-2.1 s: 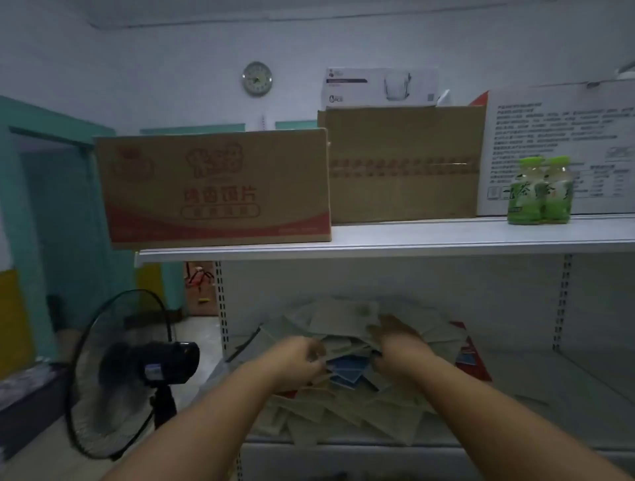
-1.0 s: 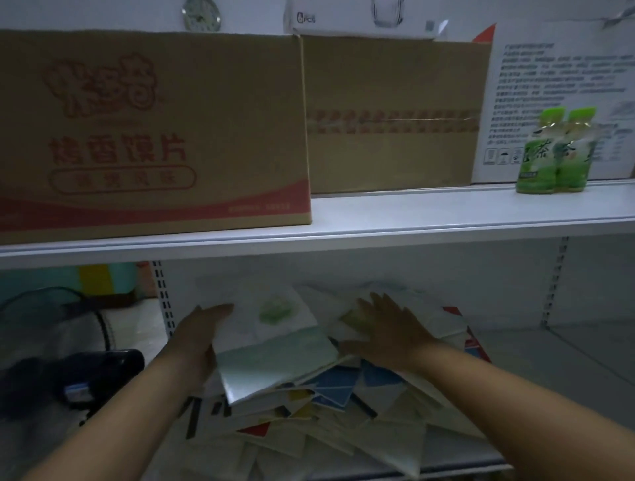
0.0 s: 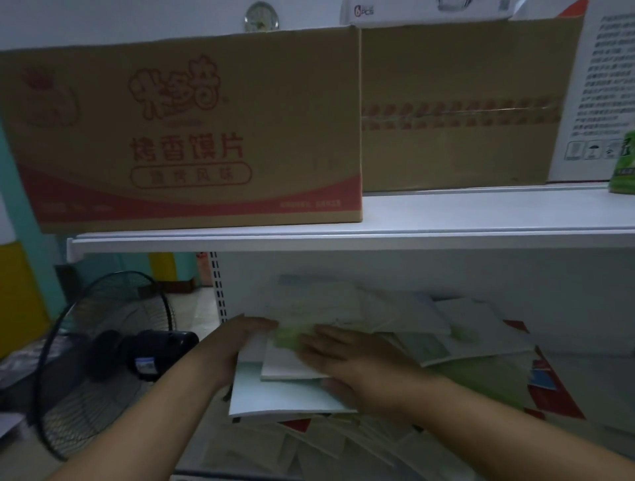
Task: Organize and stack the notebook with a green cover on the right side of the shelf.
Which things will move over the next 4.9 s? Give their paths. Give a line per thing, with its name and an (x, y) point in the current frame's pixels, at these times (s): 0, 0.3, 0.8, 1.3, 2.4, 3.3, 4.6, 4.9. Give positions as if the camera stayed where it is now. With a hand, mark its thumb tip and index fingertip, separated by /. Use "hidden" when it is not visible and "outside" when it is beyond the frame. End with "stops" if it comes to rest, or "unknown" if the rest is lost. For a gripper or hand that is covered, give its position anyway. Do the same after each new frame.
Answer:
white notebook with mint green band: (281, 392) (242, 407) (241, 410) (333, 438) hidden hidden hidden hidden
notebook with green meadow cover: (308, 322) (269, 341) (270, 346) (337, 375) outside hidden hidden hidden
white notebook with mint green band: (382, 312) (340, 319) (378, 335) (437, 358) outside outside outside outside
left hand: (282, 328)/(289, 324) (225, 345)/(227, 349) (243, 324)/(243, 330) (344, 325)/(347, 324) outside outside outside outside
right hand: (319, 374)/(301, 356) (350, 333)/(338, 298) unknown

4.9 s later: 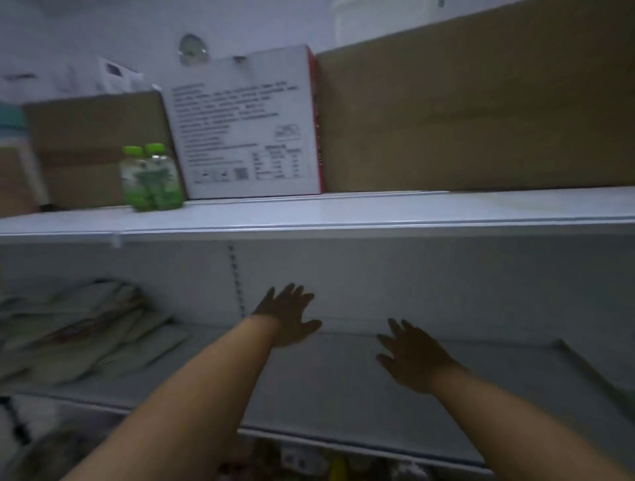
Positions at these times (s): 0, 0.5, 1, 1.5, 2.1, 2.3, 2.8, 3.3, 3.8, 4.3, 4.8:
notebook with green meadow cover: hidden hidden hidden outside (8, 289) outside outside outside outside outside outside
left hand: (319, 317)/(313, 286) outside outside outside outside outside outside outside outside outside outside
right hand: (374, 346)/(376, 325) (68, 404)/(79, 365) outside/(1, 334) (4, 297)/(17, 285) (28, 285)/(25, 280) outside outside outside/(16, 279) outside outside outside/(25, 292)

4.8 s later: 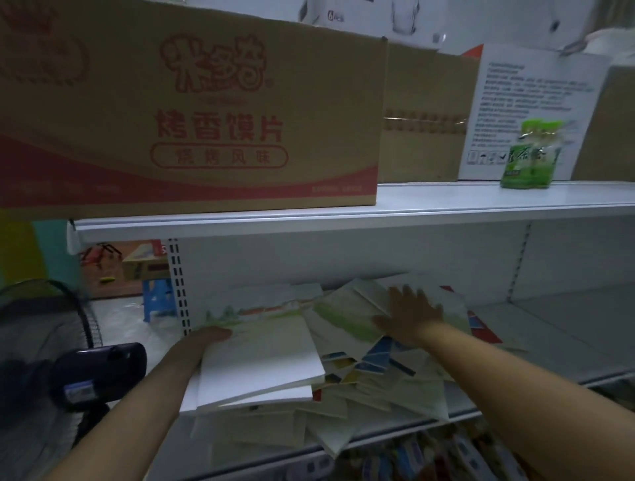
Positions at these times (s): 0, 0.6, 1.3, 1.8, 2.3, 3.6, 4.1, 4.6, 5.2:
notebook with green meadow cover: (263, 398) (421, 396) outside outside hidden hidden hidden hidden hidden
white notebook with red-roofed houses: (258, 355) (409, 360) outside hidden hidden hidden hidden hidden hidden
white notebook with mint green band: (422, 303) (437, 299) outside outside outside outside outside outside hidden
left hand: (230, 337)/(231, 336) (385, 297)/(387, 302) outside outside outside outside outside outside outside
right hand: (373, 311)/(389, 290) (485, 315)/(464, 315) outside outside outside outside outside outside outside

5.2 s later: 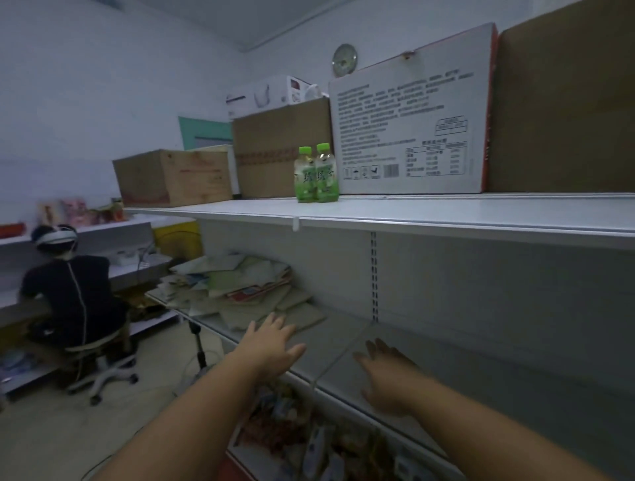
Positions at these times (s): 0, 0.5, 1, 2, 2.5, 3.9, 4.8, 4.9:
notebook with green meadow cover: hidden (217, 263) (217, 263) (184, 245) (175, 258) (184, 279) (210, 304) (214, 311)
white notebook with red-roofed houses: hidden hidden hidden (168, 254) (195, 260) (178, 251) (198, 276) (199, 289)
left hand: (305, 341)/(296, 318) (227, 305)/(221, 294) (179, 282)/(182, 273) (167, 233)/(182, 247) (156, 255)/(166, 245) (179, 249)/(183, 242) (205, 259)/(217, 259) (211, 269)/(219, 271)
right hand: (358, 379)/(351, 341) (272, 320)/(270, 297) (220, 278)/(225, 267) (183, 241)/(186, 238) (193, 259)/(215, 254) (220, 275)/(245, 280) (220, 287)/(226, 280) (224, 299)/(232, 289)

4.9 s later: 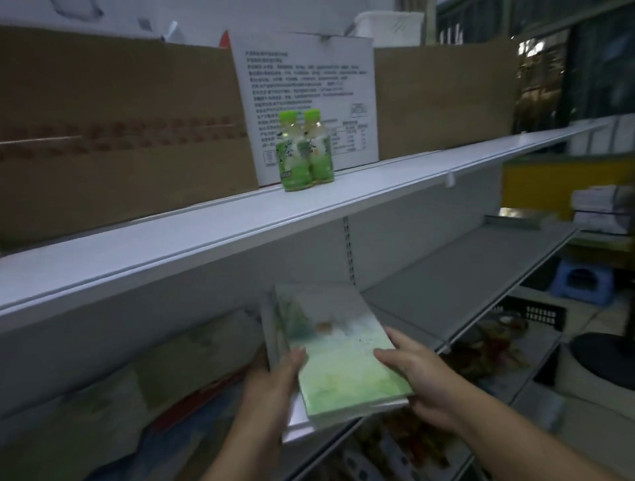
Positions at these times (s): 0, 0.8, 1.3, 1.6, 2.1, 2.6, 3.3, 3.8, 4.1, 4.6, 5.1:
green landscape notebook: (337, 352) (517, 297) (561, 259) (575, 235) (561, 214) (535, 206) (524, 213) hidden hidden hidden hidden
left hand: (301, 343)/(299, 341) (510, 281)/(498, 285) (538, 244)/(531, 252) (551, 227)/(561, 228) (548, 211)/(544, 214) (523, 206)/(524, 207) (521, 206)/(517, 223) (495, 229)/(471, 229) (526, 271)/(493, 272) (510, 384)/(463, 389) outside
right hand: (372, 351)/(359, 333) (545, 298)/(528, 277) (592, 264)/(570, 245) (602, 234)/(582, 223) (581, 211)/(572, 204) (553, 198)/(543, 197) (537, 208)/(526, 207) (510, 203)/(492, 200) (519, 284)/(490, 278) (456, 354)/(419, 349) (279, 375)/(239, 370)

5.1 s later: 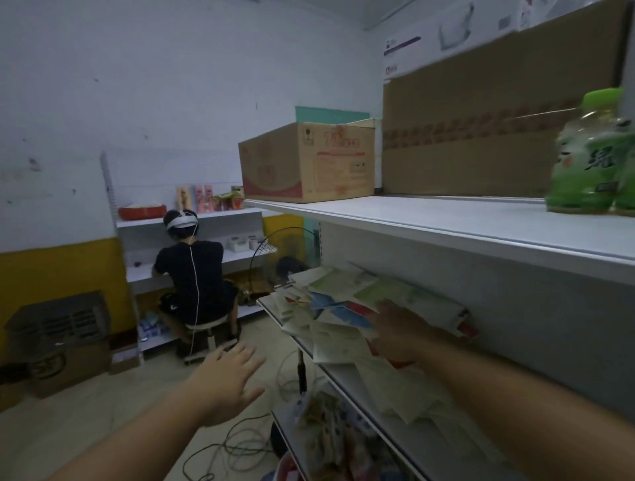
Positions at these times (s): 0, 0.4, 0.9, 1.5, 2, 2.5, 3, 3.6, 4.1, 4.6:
green landscape notebook: (389, 293) (389, 293) (334, 283) (299, 280) (293, 284) (298, 288) (287, 297) (283, 294) (334, 346) outside
green landscape notebook: (335, 284) (335, 284) (337, 283) (338, 281) (280, 272) (286, 285) (293, 273) (290, 261) (346, 314) outside
white notebook with red-roofed houses: hidden hidden hidden hidden hidden (292, 253) (305, 272) (319, 259) (357, 319) outside
left hand: (269, 380)/(269, 347) (289, 303)/(300, 284) (303, 258)/(321, 282) (278, 267)/(288, 266) (283, 251)/(288, 264) (273, 272)/(289, 273) (279, 267)/(287, 266) (273, 254)/(286, 248) (322, 296)/(334, 285) outside
right hand: (368, 332)/(364, 308) (354, 307)/(383, 287) (324, 278)/(322, 280) (307, 286)/(317, 281) (284, 250)/(286, 256) (280, 268)/(287, 272) (320, 258)/(317, 260) (324, 253)/(333, 244) (366, 342)/(366, 322) outside

